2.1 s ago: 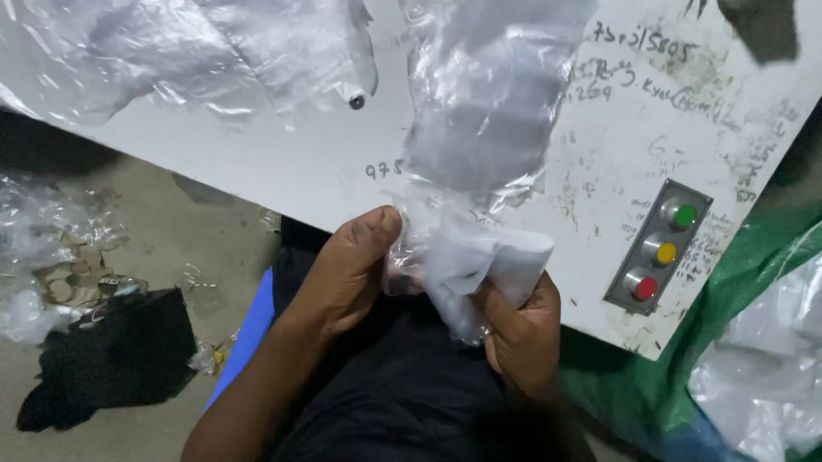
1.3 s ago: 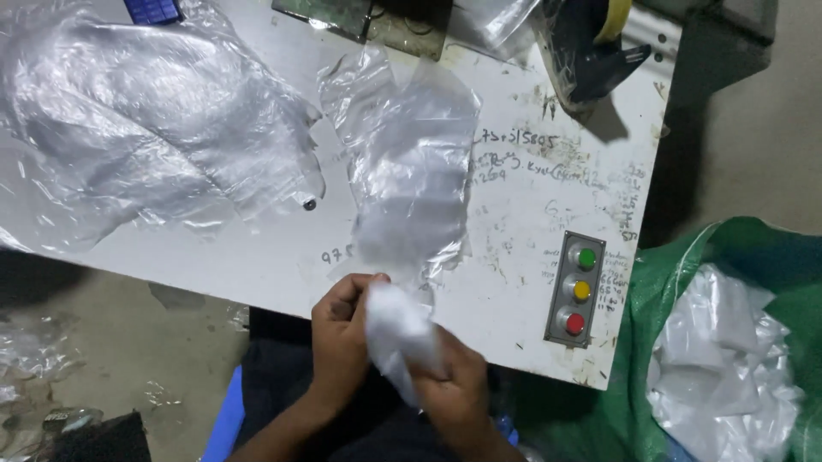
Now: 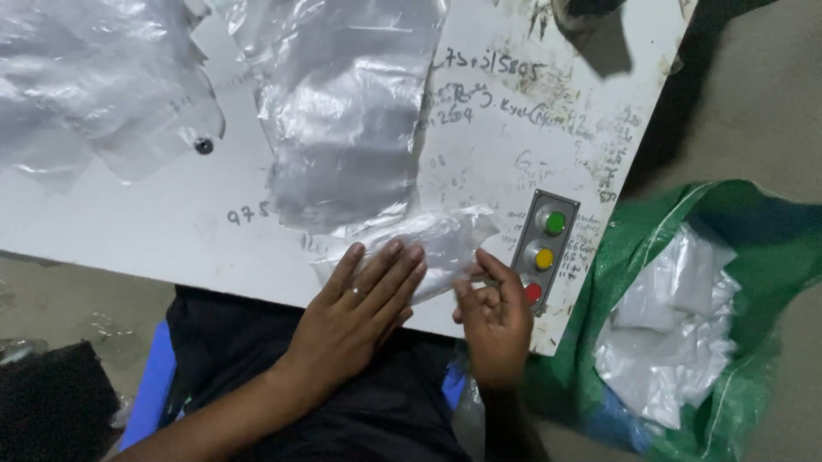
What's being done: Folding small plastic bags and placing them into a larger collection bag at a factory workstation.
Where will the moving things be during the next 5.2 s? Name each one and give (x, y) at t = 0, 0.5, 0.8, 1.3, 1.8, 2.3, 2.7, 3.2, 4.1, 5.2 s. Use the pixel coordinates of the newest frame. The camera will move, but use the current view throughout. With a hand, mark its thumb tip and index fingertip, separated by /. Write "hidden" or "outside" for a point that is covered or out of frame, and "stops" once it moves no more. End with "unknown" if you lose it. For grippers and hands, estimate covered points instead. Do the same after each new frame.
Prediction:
folded bundle of clear plastic bags: (417, 250) (426, 277) (440, 301) (438, 285) (423, 298) (435, 281) (515, 193) (530, 208) (660, 286) hidden
stack of clear plastic bags: (349, 109) (349, 109) (349, 109) (349, 109) (349, 109) (349, 109) (349, 109) (349, 109) (349, 109) (413, 310)
left hand: (412, 307)/(427, 262) (418, 243)/(416, 235) (435, 277)/(443, 281) (430, 239)/(430, 252) (407, 238)/(409, 248) (437, 276)/(424, 270) (509, 242)/(500, 252) (537, 250)/(524, 253) (494, 238)/(484, 240) (372, 303)/(366, 272)
right hand: (459, 284)/(479, 253) (407, 340)/(438, 301) (429, 325)/(514, 240) (432, 309)/(487, 255) (451, 274)/(448, 257) (454, 277)/(461, 244) outside (667, 14)/(667, 50) (661, 301)/(686, 296) (455, 286)/(449, 259)

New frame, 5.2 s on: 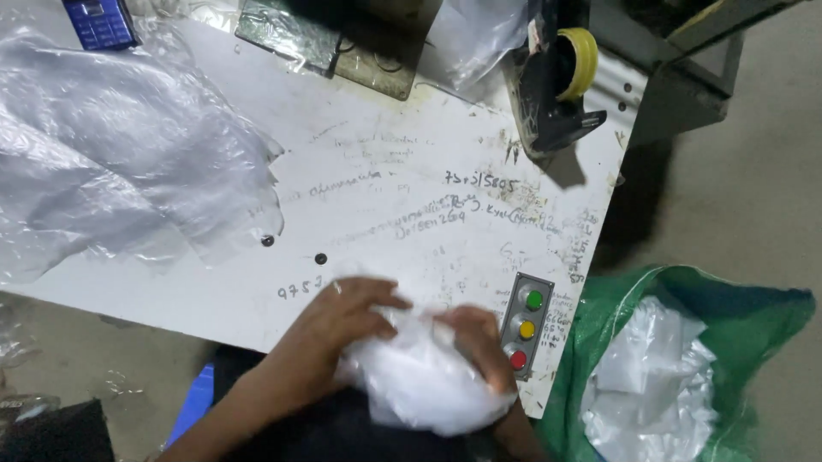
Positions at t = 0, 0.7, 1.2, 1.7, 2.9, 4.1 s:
stack of clear plastic bags: (421, 370) (382, 383) (391, 309) (462, 300) (363, 316) (394, 303)
single clear plastic bag: hidden hidden hidden hidden (287, 286) (355, 274)
left hand: (394, 361)/(390, 339) (376, 401)/(347, 382) (384, 301)/(390, 313) (257, 238)/(232, 228) (348, 311)/(347, 304) (421, 327)/(412, 321)
right hand: (455, 349)/(449, 327) (423, 362)/(393, 355) (397, 349)/(408, 313) (435, 317)/(464, 282) (363, 334)/(364, 311) (414, 328)/(417, 284)

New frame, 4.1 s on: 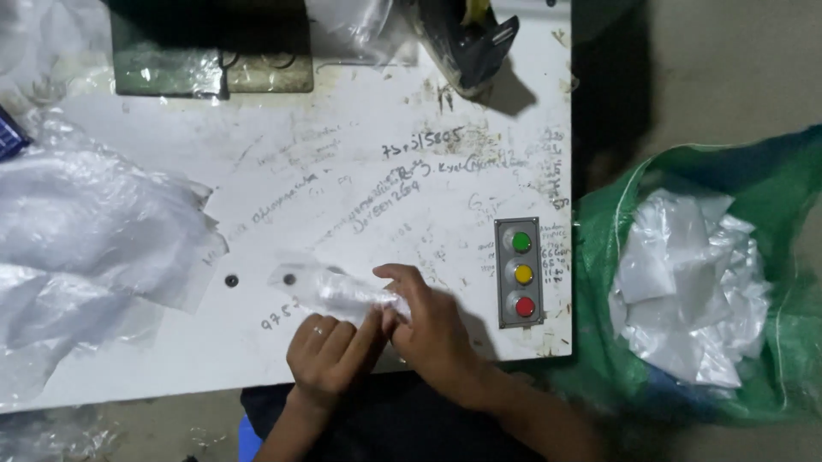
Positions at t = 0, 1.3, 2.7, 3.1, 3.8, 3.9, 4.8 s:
stack of clear plastic bags: (360, 298) (380, 262) (337, 277) (345, 283) (415, 304) (424, 320) hidden
left hand: (388, 314)/(377, 311) (367, 262)/(364, 236) (344, 307)/(333, 318) (359, 309)/(351, 319) (401, 297)/(386, 298) (410, 299)/(396, 286) (362, 297)/(354, 282)
right hand: (394, 313)/(379, 270) (380, 339)/(373, 283) outside/(504, 26) (518, 87)/(527, 98) (422, 294)/(433, 266) (428, 316)/(427, 296) (605, 345)/(611, 349)

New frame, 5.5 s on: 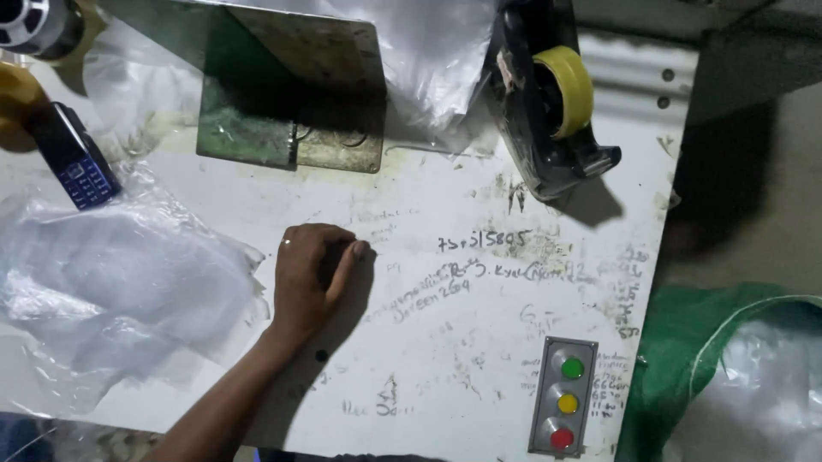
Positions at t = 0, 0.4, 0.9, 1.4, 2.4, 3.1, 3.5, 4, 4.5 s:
folded bundle of clear plastic bags: hidden hidden hidden (397, 12) outside (406, 448) (428, 452) (462, 428) (482, 446)
stack of clear plastic bags: hidden hidden hidden outside (365, 297) stops
left hand: (355, 247)/(350, 237) (333, 235)/(327, 232) (26, 70)/(133, 106) outside/(114, 7) outside/(334, 461) outside outside/(351, 421) outside (224, 315)/(219, 320)

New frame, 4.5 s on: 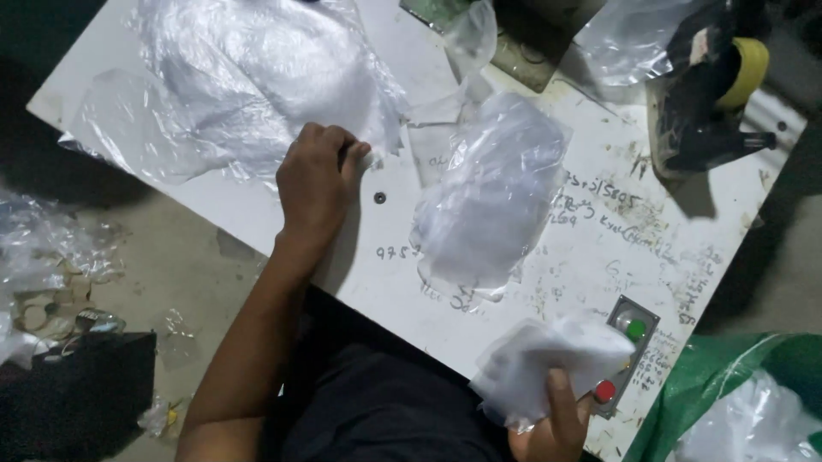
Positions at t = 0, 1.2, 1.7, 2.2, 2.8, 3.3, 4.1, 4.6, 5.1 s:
folded bundle of clear plastic bags: (550, 366) (499, 355) (473, 342) (444, 328) (532, 316) (513, 330) (482, 387) (502, 385) (466, 328)
single clear plastic bag: hidden (378, 246) (413, 294) (434, 306) hidden hidden hidden hidden hidden
left hand: (363, 145)/(351, 149) (402, 272)/(373, 277) (437, 287)/(435, 315) (498, 376)/(492, 359) (542, 343)/(541, 323) (524, 311)/(547, 281) (498, 336)/(482, 334) (492, 367)/(491, 362) (471, 387)/(458, 384)
right hand: (556, 377)/(576, 333) (496, 357)/(510, 333) (489, 348)/(503, 329) (486, 352)/(508, 322) (612, 354)/(609, 330) (531, 345)/(587, 322) (521, 367)/(517, 350) (584, 329)/(596, 306) (738, 94)/(739, 109)

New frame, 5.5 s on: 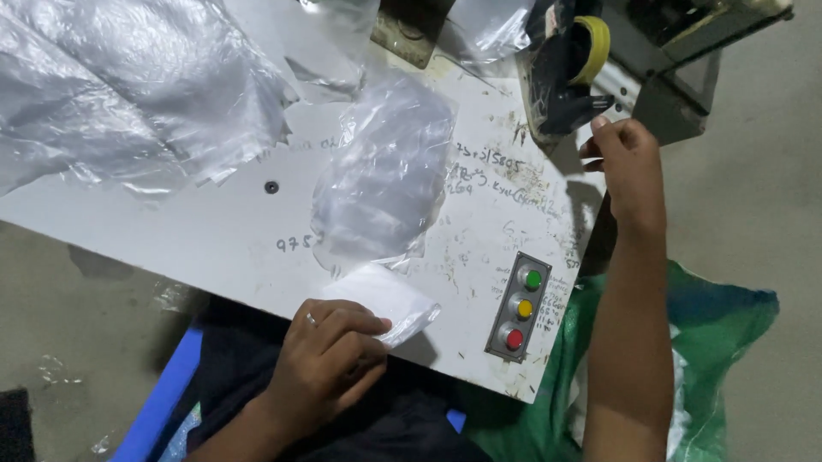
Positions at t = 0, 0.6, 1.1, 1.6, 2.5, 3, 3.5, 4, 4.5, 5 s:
folded bundle of clear plastic bags: (383, 303) (395, 313) (424, 403) (502, 390) (602, 372) (602, 372) (602, 372) (602, 372) (602, 372) hidden
stack of clear plastic bags: (385, 173) (385, 173) (385, 173) (385, 173) (392, 168) (427, 374) (383, 388) (360, 398) (408, 329) (430, 323)
crumpled clear plastic sheet: (327, 51) (327, 51) (327, 51) (327, 51) (437, 325) (553, 313) hidden hidden hidden hidden
left hand: (389, 354)/(375, 356) (419, 346)/(416, 359) (443, 347)/(432, 345) (390, 116)/(361, 105) (406, 177)/(344, 103) (398, 344)/(398, 335) (356, 424)/(353, 403) (352, 392)/(325, 387) (360, 333)/(339, 292) (342, 253)/(345, 246)
right hand: (602, 119)/(598, 138) (474, 332)/(482, 360) (460, 351)/(462, 331) unknown

